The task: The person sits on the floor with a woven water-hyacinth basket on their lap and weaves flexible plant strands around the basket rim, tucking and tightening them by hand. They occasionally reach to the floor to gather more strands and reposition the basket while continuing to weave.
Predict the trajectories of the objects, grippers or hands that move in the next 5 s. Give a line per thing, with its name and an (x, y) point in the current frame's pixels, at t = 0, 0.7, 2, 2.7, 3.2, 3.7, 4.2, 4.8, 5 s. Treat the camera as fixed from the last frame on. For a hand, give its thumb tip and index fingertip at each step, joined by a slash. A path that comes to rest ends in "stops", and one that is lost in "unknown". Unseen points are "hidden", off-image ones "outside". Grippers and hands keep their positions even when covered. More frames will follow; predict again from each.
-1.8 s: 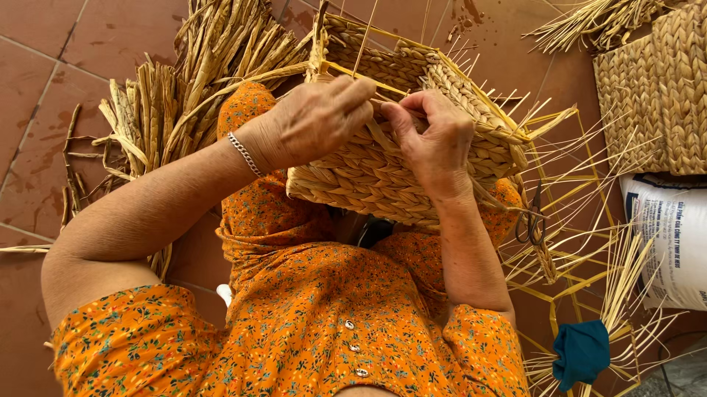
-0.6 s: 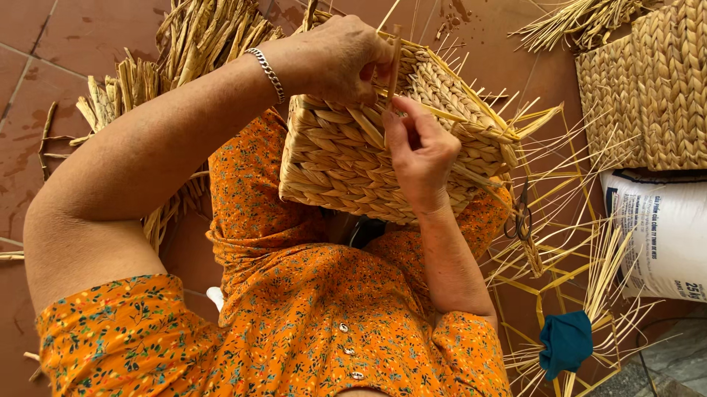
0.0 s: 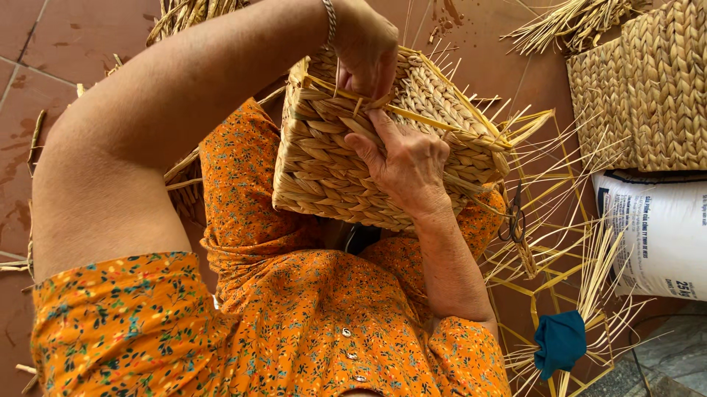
dried hyacinth weaving strand: (370, 107) (365, 114) (408, 126) (412, 147) (378, 106) (381, 110) (377, 141) (435, 160) (432, 161)
left hand: (358, 86)/(375, 101) (422, 84)/(392, 86) (398, 106)/(413, 101) (399, 136)/(393, 126) (376, 94)/(380, 91) (376, 115)/(385, 107) (396, 133)/(385, 134) (396, 133)/(412, 132) (395, 119)/(401, 125)
right hand: (350, 137)/(369, 104) (368, 143)/(373, 120) (427, 113)/(432, 116) (419, 187)/(421, 147) (411, 129)/(412, 119) (408, 118)/(425, 123) (387, 131)/(425, 127) (383, 165)/(395, 149) (378, 163)/(373, 140)

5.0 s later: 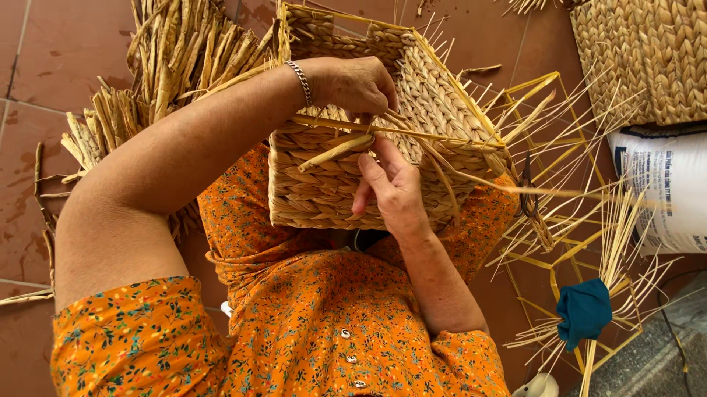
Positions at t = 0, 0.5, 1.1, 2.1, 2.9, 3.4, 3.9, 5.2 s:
woven water-hyacinth basket: (381, 124) (382, 129) (377, 119) (375, 115) (390, 118) (359, 123) (341, 120) (347, 118)
dried hyacinth weaving strand: (425, 149) (345, 85) (346, 110) (335, 121) (283, 64) (261, 136) (286, 130) (287, 130)
left hand: (382, 109)/(390, 114) (346, 17)/(342, 18) (340, 104)/(327, 97) (320, 126)/(305, 124) (339, 173)/(325, 174) (178, 167)/(162, 153) (140, 148)/(139, 152) unknown
right hand: (367, 159)/(360, 134) (360, 160)/(357, 136) (356, 161)/(359, 133) (351, 163)/(359, 130) (357, 161)/(354, 149) (376, 144)/(376, 122) (380, 147)/(384, 126) (380, 147)/(381, 126)

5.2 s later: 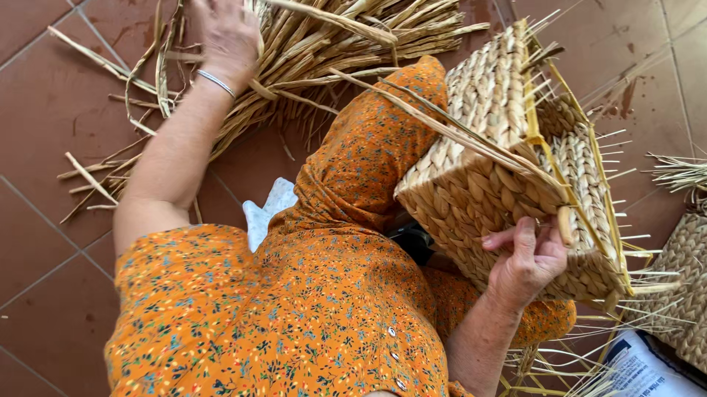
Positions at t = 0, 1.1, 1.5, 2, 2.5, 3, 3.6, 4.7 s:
woven water-hyacinth basket: (519, 171) (523, 167) (537, 190) (529, 179) (512, 169) (515, 166) (540, 185) (574, 211)
dried hyacinth weaving strand: (458, 135) (462, 139) (467, 141) (478, 150) (458, 136) (464, 136) (451, 135) (451, 135)
thick dried hyacinth stalk: hidden hidden hidden hidden hidden (355, 44) (414, 30) (488, 219)
right hand: (528, 218)/(539, 201) (520, 215)/(545, 199) (508, 219)/(538, 198) (532, 229)/(558, 211) (530, 221)/(549, 204) (530, 219)/(547, 201) (512, 218)/(536, 200) (513, 208)/(543, 201)

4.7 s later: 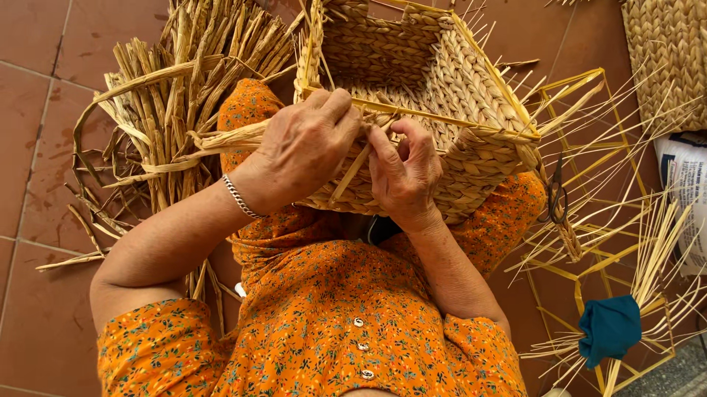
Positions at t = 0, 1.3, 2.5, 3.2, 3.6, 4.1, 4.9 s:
dried hyacinth weaving strand: (254, 135) (266, 138) (331, 110) (253, 128) (267, 127) (263, 122) (266, 147)
thick dried hyacinth stalk: (351, 171) (358, 158) (359, 146) (374, 146) (403, 175) (251, 115) (284, 160)
left hand: (347, 132)/(349, 115) (358, 119)/(376, 68) (291, 119)/(294, 102) (348, 163)/(375, 109) (378, 161)/(402, 129) (358, 119)/(354, 103) (356, 155)/(364, 136)
right hand: (374, 144)/(372, 124) (379, 93)/(373, 89) (425, 135)/(413, 108) (438, 137)/(443, 129) (400, 263)/(397, 243) (394, 129)/(388, 101) (375, 106)/(374, 97)

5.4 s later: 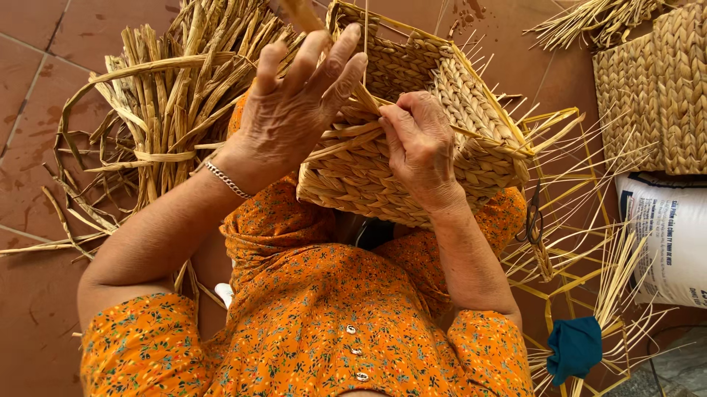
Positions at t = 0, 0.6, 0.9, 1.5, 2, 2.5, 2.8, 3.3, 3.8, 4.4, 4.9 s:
woven water-hyacinth basket: (411, 121) (412, 114) (412, 114) (418, 113) (409, 110) (402, 105) (400, 107) (400, 107) (398, 113) (400, 102) (404, 99)
dried hyacinth weaving strand: (342, 138) (323, 139) (238, 154) (303, 32) (287, 98) (286, 53) (253, 46) (243, 88) (265, 111) (312, 118) (237, 123)
thick dried hyacinth stalk: (331, 50) (317, 95) (273, 80) (273, 71) (245, 132) (340, 138) (297, 160) (308, 150) (340, 121) (315, 82) (362, 84)
left hand: (321, 96)/(350, 60) (307, 108)/(312, 85) (325, 154)/(328, 127) (342, 121)/(353, 100) (354, 82)/(349, 84) (320, 131)/(335, 76) (329, 104)/(331, 50) (323, 109)/(317, 93) (320, 140)/(323, 114) (316, 82)/(309, 68) (342, 140)/(353, 116)
right hand: (379, 119)/(385, 109) (390, 103)/(400, 92) (381, 101)/(377, 92) (381, 104)/(382, 97) (382, 97)/(384, 95) (368, 104)/(365, 95) (362, 101)/(366, 98) (370, 90)/(384, 90) (364, 112)/(354, 94) (352, 125)/(357, 118) (360, 136)/(360, 132)

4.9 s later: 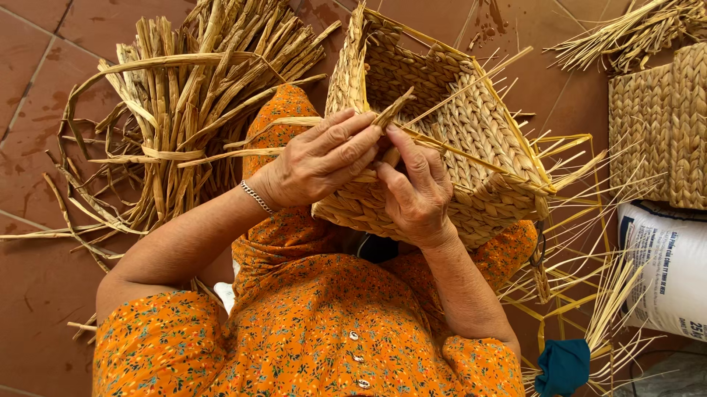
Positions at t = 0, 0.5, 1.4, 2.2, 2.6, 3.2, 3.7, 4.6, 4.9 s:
dried hyacinth weaving strand: (260, 146) (258, 183) (290, 178) (301, 185) (302, 177) (304, 182) (299, 181) (294, 178) (297, 175)
thick dried hyacinth stalk: (389, 114) (384, 117) (364, 163) (372, 161) (393, 136) (384, 126) (376, 116) (378, 118) (383, 98)
left hand: (363, 167)/(377, 144) (351, 174)/(367, 151) (373, 124)/(385, 128) (379, 129)/(395, 132) (376, 87)/(368, 81) unknown
right hand: (382, 164)/(382, 162) (380, 165)/(382, 169) (366, 170)/(378, 169) (368, 171)/(386, 169) (394, 151)/(414, 138) (382, 145)/(395, 132) (389, 129)/(399, 138) (392, 134)/(413, 132) (391, 130)/(412, 131)

